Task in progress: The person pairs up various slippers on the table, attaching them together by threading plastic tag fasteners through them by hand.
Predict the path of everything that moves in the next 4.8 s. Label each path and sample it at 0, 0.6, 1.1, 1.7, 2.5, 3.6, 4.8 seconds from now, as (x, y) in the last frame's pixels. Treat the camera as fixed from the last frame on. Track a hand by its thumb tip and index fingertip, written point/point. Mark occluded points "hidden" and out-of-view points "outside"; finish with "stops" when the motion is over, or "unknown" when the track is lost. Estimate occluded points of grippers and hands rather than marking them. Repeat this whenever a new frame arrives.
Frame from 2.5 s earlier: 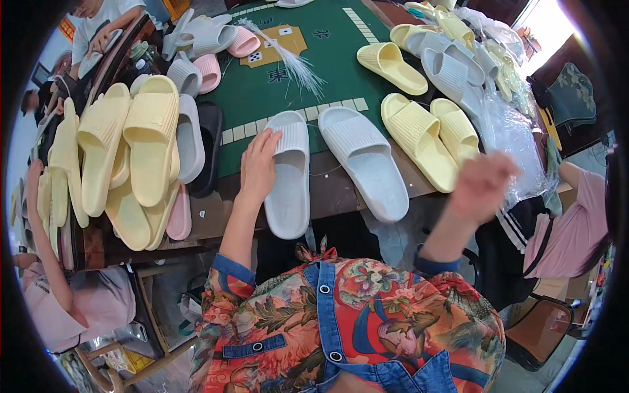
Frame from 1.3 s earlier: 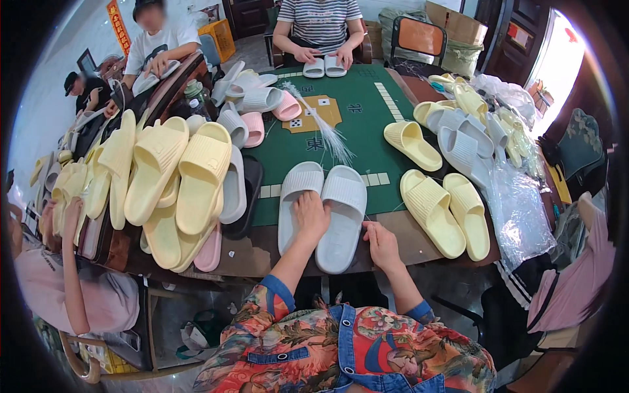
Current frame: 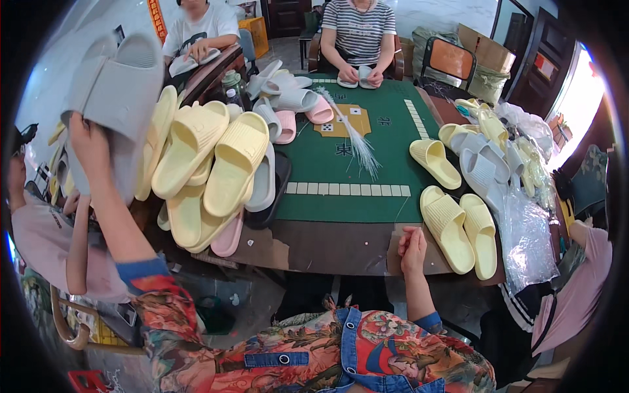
light grey slipper: (86, 108) (115, 135) hidden hidden hidden hidden hidden
light grey slipper: (128, 113) (129, 137) (130, 128) stops
pale yellow slipper: (447, 228) (447, 228) (447, 228) (447, 228) (330, 247) (329, 238) (329, 238)
pale yellow slipper: (480, 234) (480, 234) (480, 234) (479, 231) (373, 240) (369, 228) (369, 228)
thin clear plastic tag fastener: (402, 210) (401, 212) (400, 217) hidden hidden (342, 263) (319, 228)
left hand: (89, 119)/(86, 107) (113, 126)/(111, 127) (261, 216)/(261, 199) (342, 258)/(343, 254) (312, 241)/(314, 217) (289, 268)/(286, 270) (320, 198)/(317, 200)
right hand: (419, 228)/(405, 229) (413, 229)/(401, 232) (403, 234)/(390, 237) (455, 224)/(471, 228) (356, 232)/(358, 230) (400, 251)/(388, 256) (327, 254)/(321, 257)

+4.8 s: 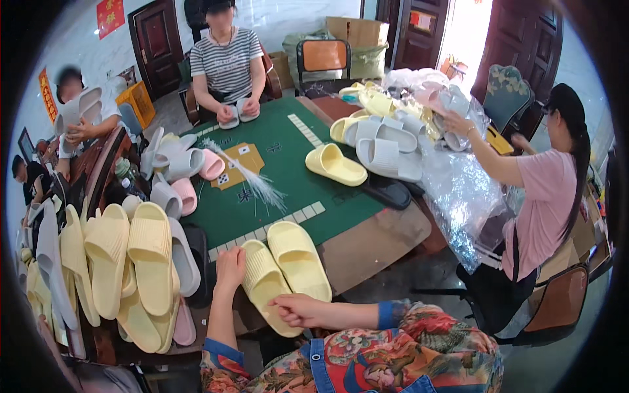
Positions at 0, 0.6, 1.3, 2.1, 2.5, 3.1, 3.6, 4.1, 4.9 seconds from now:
pale yellow slipper: (268, 287) (268, 287) (268, 287) (268, 287) (260, 282) (237, 284) (237, 277) (231, 269) (233, 267)
pale yellow slipper: (299, 263) (299, 263) (299, 263) (299, 263) (296, 264) (280, 281) (278, 282) (272, 279) (270, 276)
thin clear plastic tag fastener: (255, 280) (254, 262) (299, 262) (251, 311) hidden hidden hidden hidden hidden
left hand: (243, 251)/(242, 254) (249, 241)/(246, 248) (287, 280)/(280, 260) (242, 317)/(245, 320) (279, 277)/(265, 269) (268, 280)/(253, 276) (257, 274)/(249, 272) (256, 282)/(239, 270) (236, 312)/(237, 311)
right hand: (275, 300)/(271, 305) (259, 277)/(255, 280) (317, 251)/(304, 256) (368, 229)/(356, 234) (310, 234)/(306, 227) (435, 196)/(422, 190) (327, 246)/(322, 249) (325, 251)/(320, 254) (419, 205)/(406, 206)

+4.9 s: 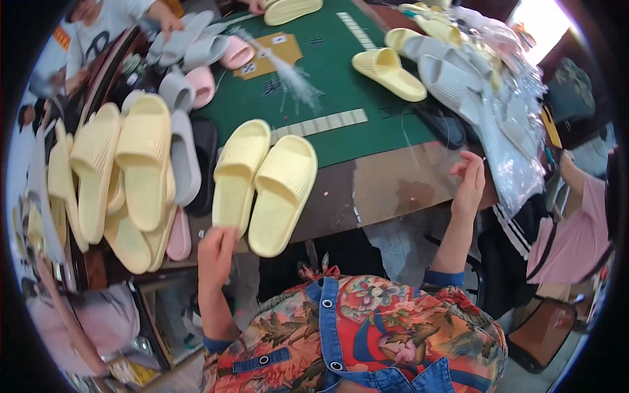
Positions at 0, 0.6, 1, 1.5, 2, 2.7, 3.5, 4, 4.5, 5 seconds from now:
pale yellow slipper: (239, 179) (223, 175) (211, 168) stops
pale yellow slipper: (282, 195) (273, 181) (257, 180) (257, 177) (255, 182) (262, 178) stops
light grey slipper: (451, 88) (451, 88) (451, 88) (443, 89) (420, 70) (325, 217) (337, 220) (333, 215) (333, 198) (333, 198)
light grey slipper: (447, 59) (447, 59) (447, 59) (440, 58) (422, 37) (350, 174) (345, 170) (344, 168) (387, 190) (387, 190)
thin clear plastic tag fastener: hidden (356, 173) hidden hidden hidden hidden hidden hidden hidden (384, 214)
left hand: (235, 234)/(236, 232) (251, 171)/(240, 167) (240, 173)/(225, 163) (250, 230)/(242, 218) (253, 233)/(245, 223) (320, 183)/(311, 162) (331, 230)/(333, 196) (322, 226)/(318, 195) (327, 198)/(328, 170) (325, 224)/(339, 233)
right hand: (474, 157)/(460, 152) (382, 166)/(372, 170) (448, 161)/(435, 162) (458, 59)/(462, 68) (433, 48)/(431, 49) (334, 187)/(333, 175) (351, 185)/(350, 181) (357, 196)/(358, 177) (397, 197)/(396, 185) (476, 166)/(461, 172)

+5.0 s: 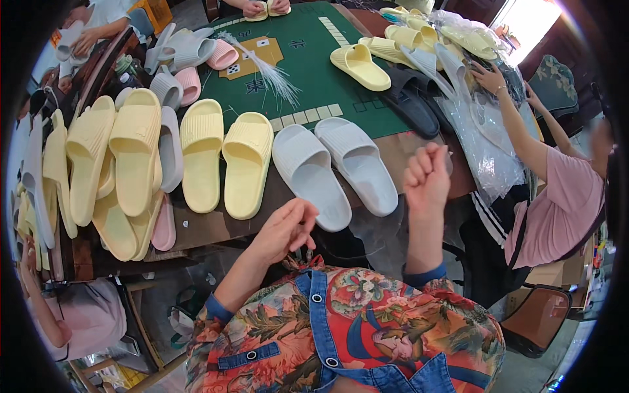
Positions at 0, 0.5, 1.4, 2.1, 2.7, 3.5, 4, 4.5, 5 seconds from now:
thin clear plastic tag fastener: (359, 192) (312, 220) (295, 172) (298, 150) (340, 146) (335, 136) (346, 141) (343, 145) (338, 136)
left hand: (302, 204)/(317, 213) (297, 225)/(299, 238) (267, 137)/(269, 138) (294, 128)/(287, 135) (334, 128)/(329, 129) (339, 136)/(331, 141) (343, 147)/(342, 145) (335, 136)/(333, 139) (321, 114)/(323, 119)
right hand: (447, 145)/(432, 150) (470, 162)/(449, 154) (328, 200)/(323, 210) (295, 165)/(293, 170) (355, 159)/(350, 159) (338, 144)/(343, 146) (341, 147)/(346, 149) (351, 152)/(353, 151) (356, 153)/(359, 154)

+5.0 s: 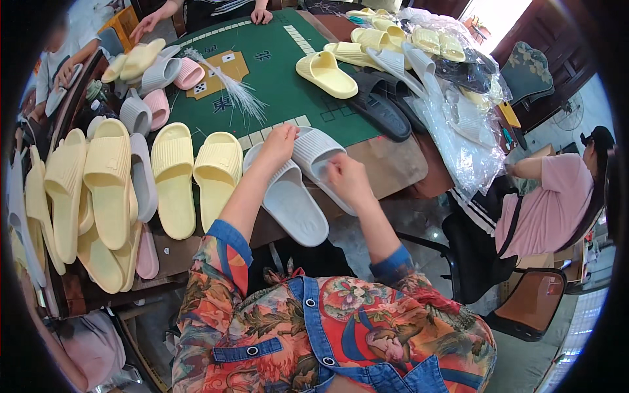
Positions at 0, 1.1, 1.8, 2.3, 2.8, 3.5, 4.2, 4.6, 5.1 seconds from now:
light grey slipper: (288, 196) (288, 196) (288, 196) (288, 196) (288, 196) (290, 198) (285, 203) (296, 177) (295, 182)
light grey slipper: (327, 167) (328, 167) (330, 169) (326, 172) (326, 172) (326, 172) (323, 168) (337, 153) (335, 158)
thin clear plastic tag fastener: (313, 147) (302, 150) (288, 148) (274, 141) (272, 146) hidden hidden hidden hidden
left hand: (294, 126)/(297, 131) (286, 138)/(288, 138) (253, 122)/(264, 118) (264, 139)/(269, 135) (272, 151)/(273, 142) (308, 171)/(305, 149) (299, 169)/(299, 159) (260, 177)/(248, 160) (249, 200)/(234, 179)
right hand: (331, 163)/(334, 164) (312, 156)/(308, 153) (314, 164)/(316, 170) (287, 147)/(287, 145) (279, 145)/(282, 143) (382, 122)/(383, 121) (310, 186)/(316, 173) (317, 155)/(327, 158) (314, 158)/(325, 163)

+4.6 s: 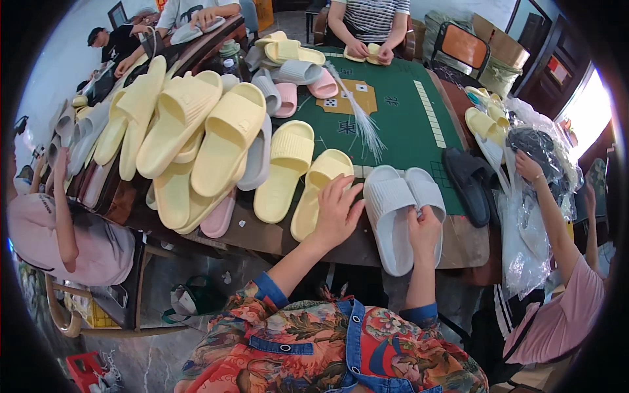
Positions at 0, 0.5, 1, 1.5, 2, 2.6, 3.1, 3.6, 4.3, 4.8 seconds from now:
light grey slipper: (390, 219) (387, 223) (387, 225) (376, 221) (379, 224) (376, 223) (364, 218) (365, 213) stops
light grey slipper: (428, 214) (424, 217) (425, 220) (416, 218) (418, 220) (415, 219) (399, 219) (401, 230) stops
left hand: (363, 205)/(361, 187) (337, 219)/(332, 196) (357, 243)/(359, 229) (371, 354)/(379, 362) outside (199, 365)/(207, 392) (369, 227)/(375, 209) (390, 220)/(382, 203) (396, 214)/(379, 196) (391, 212)/(381, 195)
right hand: (410, 209)/(416, 215) (406, 210)/(411, 218) (409, 212)/(412, 223) (398, 213)/(405, 223) (398, 213)/(405, 223) (396, 212)/(402, 221) (402, 214)/(401, 212) (432, 205)/(424, 208) (432, 259)/(413, 256) (393, 181)/(391, 177)

